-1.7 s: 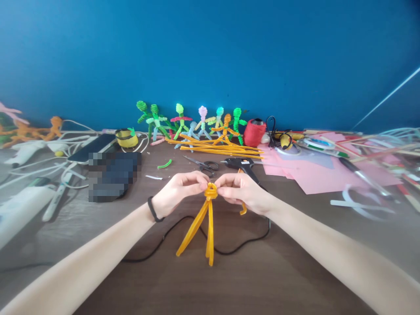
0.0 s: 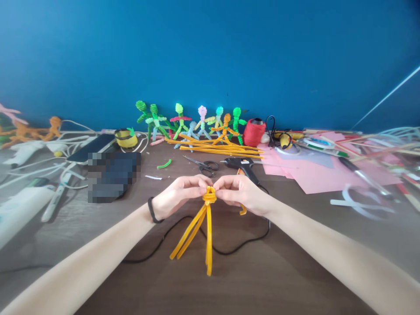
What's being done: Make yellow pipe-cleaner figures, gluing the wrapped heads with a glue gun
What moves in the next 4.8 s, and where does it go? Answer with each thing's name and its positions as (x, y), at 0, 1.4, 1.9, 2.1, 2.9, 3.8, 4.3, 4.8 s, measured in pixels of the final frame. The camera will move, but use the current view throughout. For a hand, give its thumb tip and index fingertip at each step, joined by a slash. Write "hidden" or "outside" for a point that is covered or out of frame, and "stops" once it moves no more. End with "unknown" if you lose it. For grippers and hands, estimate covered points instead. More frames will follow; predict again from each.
left hand: (208, 191)/(208, 195) (206, 196)/(211, 194) (204, 198)/(209, 196) (205, 199)/(208, 197) (210, 183)/(209, 188) (211, 190)/(207, 195) (209, 189)/(209, 193) (217, 196)/(212, 200)

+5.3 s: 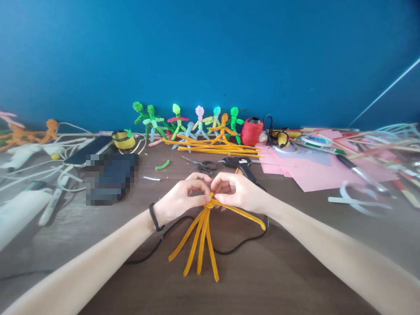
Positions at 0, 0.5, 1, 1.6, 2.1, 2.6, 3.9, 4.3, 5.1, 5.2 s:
yellow pipe-cleaner figure: (207, 211) (208, 214) (202, 200) (198, 196) (195, 195) (195, 195) (199, 199) stops
black hot glue gun: (241, 165) (241, 165) (241, 165) (237, 160) (235, 165) (233, 169) (232, 176) stops
left hand: (214, 198)/(211, 202) (214, 200)/(212, 203) (202, 186)/(201, 188) (195, 183)/(195, 183) (192, 181)/(194, 182) (193, 181)/(194, 183) (199, 185)/(197, 186) stops
right hand: (215, 202)/(214, 194) (217, 202)/(216, 198) (235, 161)/(238, 163) (233, 165)/(239, 172) (232, 176)/(228, 175) (233, 184)/(237, 193) (228, 191)/(239, 197) stops

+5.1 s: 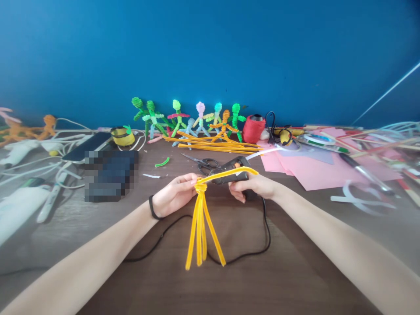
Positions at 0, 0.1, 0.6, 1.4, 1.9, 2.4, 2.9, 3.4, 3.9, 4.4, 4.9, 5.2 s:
yellow pipe-cleaner figure: (200, 198) (200, 198) (200, 198) (199, 194) (198, 193) (200, 197) (208, 210) (207, 210) (207, 210) (207, 212) (207, 210) (208, 203)
black hot glue gun: (235, 173) (235, 173) (235, 173) (236, 169) (242, 155) (242, 161) stops
left hand: (199, 183)/(199, 184) (199, 183)/(199, 184) (199, 183)/(199, 184) (196, 181)/(196, 182) (193, 181)/(195, 179) (198, 183)/(198, 182) (208, 192)/(208, 193) (205, 192)/(208, 194) (205, 194)/(207, 194) (205, 196)/(206, 198) (205, 194)/(207, 194) (202, 181)/(200, 181)
right hand: (232, 189)/(241, 193) (231, 189)/(241, 193) (233, 189)/(242, 193) (231, 183)/(234, 189) (233, 161)/(237, 169) (243, 154)/(252, 169) (224, 197)/(227, 200) (221, 198)/(225, 198) (217, 198)/(219, 197) (216, 200)/(213, 196) (217, 198)/(213, 197) (216, 191)/(216, 191)

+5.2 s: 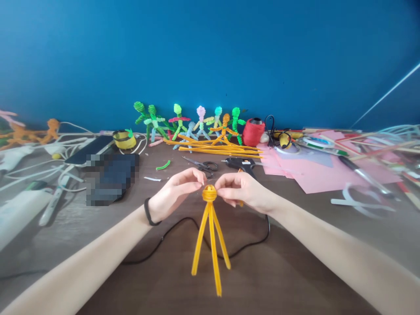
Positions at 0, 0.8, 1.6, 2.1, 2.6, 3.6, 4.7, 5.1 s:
left hand: (203, 185)/(201, 185) (211, 192)/(208, 195) (211, 195)/(209, 199) (211, 196)/(211, 199) (211, 195)/(211, 198) (209, 194)/(210, 196) (207, 185)/(206, 191) (211, 191)/(208, 197)

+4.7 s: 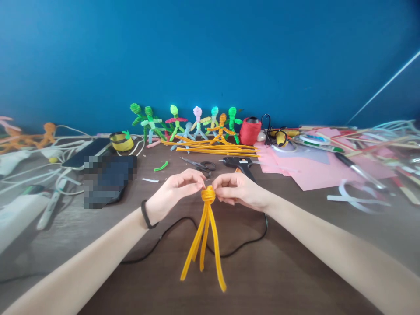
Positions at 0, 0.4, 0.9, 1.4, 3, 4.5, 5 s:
yellow pipe-cleaner figure: (207, 207) (207, 209) (206, 210) (203, 204) (197, 210) (197, 206) (196, 207)
black hot glue gun: (240, 164) (240, 164) (240, 164) (240, 164) (231, 165) (228, 176) (227, 176)
left hand: (203, 185)/(202, 191) (207, 191)/(204, 197) (207, 194)/(205, 198) (201, 187)/(198, 190) (196, 196)/(204, 195) stops
right hand: (215, 193)/(213, 192) (213, 195)/(211, 195) (213, 196)/(212, 195) (232, 158)/(228, 177) (237, 184)/(223, 184) (236, 191)/(223, 191) (235, 192)/(222, 193)

